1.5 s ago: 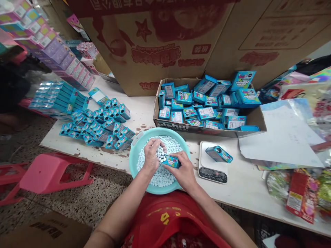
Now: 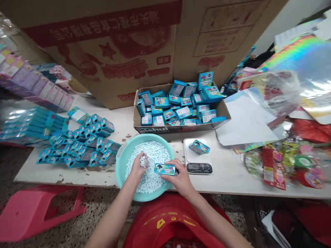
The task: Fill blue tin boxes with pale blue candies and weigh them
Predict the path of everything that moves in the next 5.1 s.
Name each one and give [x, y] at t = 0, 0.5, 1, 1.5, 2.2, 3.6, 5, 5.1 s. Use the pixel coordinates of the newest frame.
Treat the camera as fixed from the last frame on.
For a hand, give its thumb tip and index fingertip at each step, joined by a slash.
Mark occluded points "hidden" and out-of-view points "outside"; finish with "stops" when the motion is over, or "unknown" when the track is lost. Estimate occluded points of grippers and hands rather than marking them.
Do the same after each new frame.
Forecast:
blue candy box: [199, 147] [199, 147] [199, 147] [199, 147] [199, 147] [117, 132] [114, 132] [114, 132]
blue candy box: [165, 169] [207, 170] [223, 170] [220, 166] [220, 170] [202, 149] [187, 163] [185, 162]
left hand: [145, 149]/[145, 154] [196, 126]/[193, 133] [203, 122]/[199, 128] [183, 125]/[180, 132] [159, 155]/[157, 154] [121, 126]/[117, 126] [163, 157]/[160, 161] [158, 151]/[157, 157]
right hand: [161, 175]/[165, 164] [205, 170]/[209, 164] [223, 167]/[226, 164] [218, 164]/[222, 160] [218, 167]/[222, 164] [219, 162]/[223, 162] [183, 166]/[187, 162] [181, 167]/[184, 161]

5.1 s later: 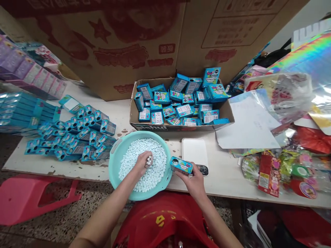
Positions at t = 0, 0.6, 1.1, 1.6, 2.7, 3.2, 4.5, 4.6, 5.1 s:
blue candy box: [182, 166] [169, 162] [201, 156] [202, 153] stops
blue candy box: [169, 112] [169, 112] [169, 112] [170, 111] [165, 180] [171, 184] [208, 185] stops
left hand: [153, 151]/[152, 157] [162, 147]/[167, 152] [151, 133]/[151, 136] [171, 115]/[173, 106] [164, 162]/[168, 165] [156, 164]/[157, 165] [205, 146]/[206, 150] [206, 146]/[208, 150] [172, 145]/[172, 146]
right hand: [176, 171]/[180, 165] [166, 168]/[170, 161] [196, 156]/[203, 155] [207, 163]/[216, 158] [158, 174]/[165, 158] [166, 176]/[173, 169] [214, 176]/[217, 179] [214, 176]/[218, 178] [214, 179]/[218, 181]

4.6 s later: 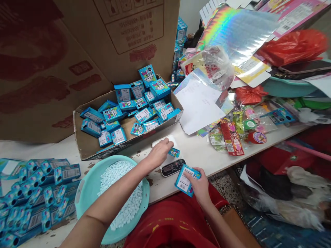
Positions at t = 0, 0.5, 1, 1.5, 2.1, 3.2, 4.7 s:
blue candy box: [173, 152] [173, 152] [173, 152] [168, 149] [160, 180] [141, 183] hidden
blue candy box: [187, 180] [189, 182] [185, 184] [205, 165] [202, 164] stops
left hand: [167, 148]/[171, 150] [136, 163]/[137, 163] [149, 160]/[151, 155] [168, 153]/[167, 147] [142, 173]/[149, 167] [106, 201]/[109, 184] [114, 190]/[109, 182]
right hand: [185, 171]/[192, 170] [187, 174]/[193, 172] [182, 176]/[189, 173] [199, 163]/[210, 163] [152, 191]/[158, 180] [130, 200]/[136, 185] [197, 166]/[214, 162]

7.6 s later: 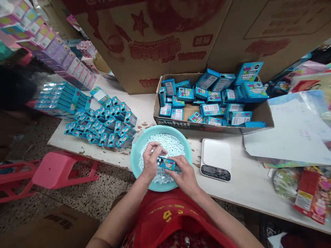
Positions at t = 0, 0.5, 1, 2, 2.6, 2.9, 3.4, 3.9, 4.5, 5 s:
blue candy box: [167, 163] [173, 163] [174, 158] [169, 161] [172, 159] [172, 162] [178, 164] [220, 154] [223, 147] [223, 147]
left hand: [161, 146]/[160, 145] [158, 156]/[155, 152] [162, 150]/[160, 153] [158, 139]/[155, 139] [159, 138]/[162, 146] [154, 136]/[162, 147] [151, 135]/[156, 145] [170, 155]/[169, 153] stops
right hand: [167, 166]/[167, 156] [174, 169]/[175, 158] [174, 162]/[176, 153] [167, 163]/[168, 154] [168, 165]/[170, 155] [170, 165]/[172, 156] [177, 169]/[180, 159] [222, 156]/[226, 151] [231, 161]/[235, 157] [234, 170]/[234, 169]

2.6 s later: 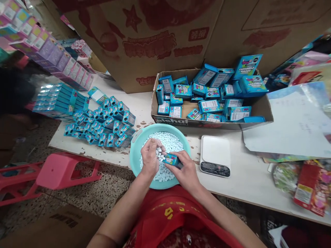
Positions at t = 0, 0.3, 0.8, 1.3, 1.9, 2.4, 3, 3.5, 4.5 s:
blue candy box: [171, 159] [171, 162] [176, 165] [219, 153] [222, 146] [222, 146] [222, 146] [222, 147] [185, 157]
left hand: [156, 139]/[160, 147] [151, 138]/[159, 147] [149, 136]/[154, 146] [169, 155]/[168, 154] [168, 154]/[167, 151] [169, 153]/[167, 151] [168, 156]/[168, 156] [166, 149]/[166, 153] [178, 132]/[180, 143]
right hand: [167, 165]/[168, 155] [169, 166]/[170, 156] [176, 170]/[178, 159] [221, 155]/[225, 150] [230, 160]/[235, 156] [234, 168]/[234, 167] [235, 166]/[237, 165] [222, 148]/[226, 145] [185, 160]/[188, 153]

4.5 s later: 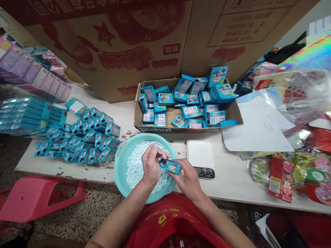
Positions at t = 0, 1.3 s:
blue candy box: [170, 166] [207, 152]
left hand: [157, 144]/[160, 155] [152, 167]/[151, 169]
right hand: [169, 171]/[171, 163] [227, 181]/[230, 178]

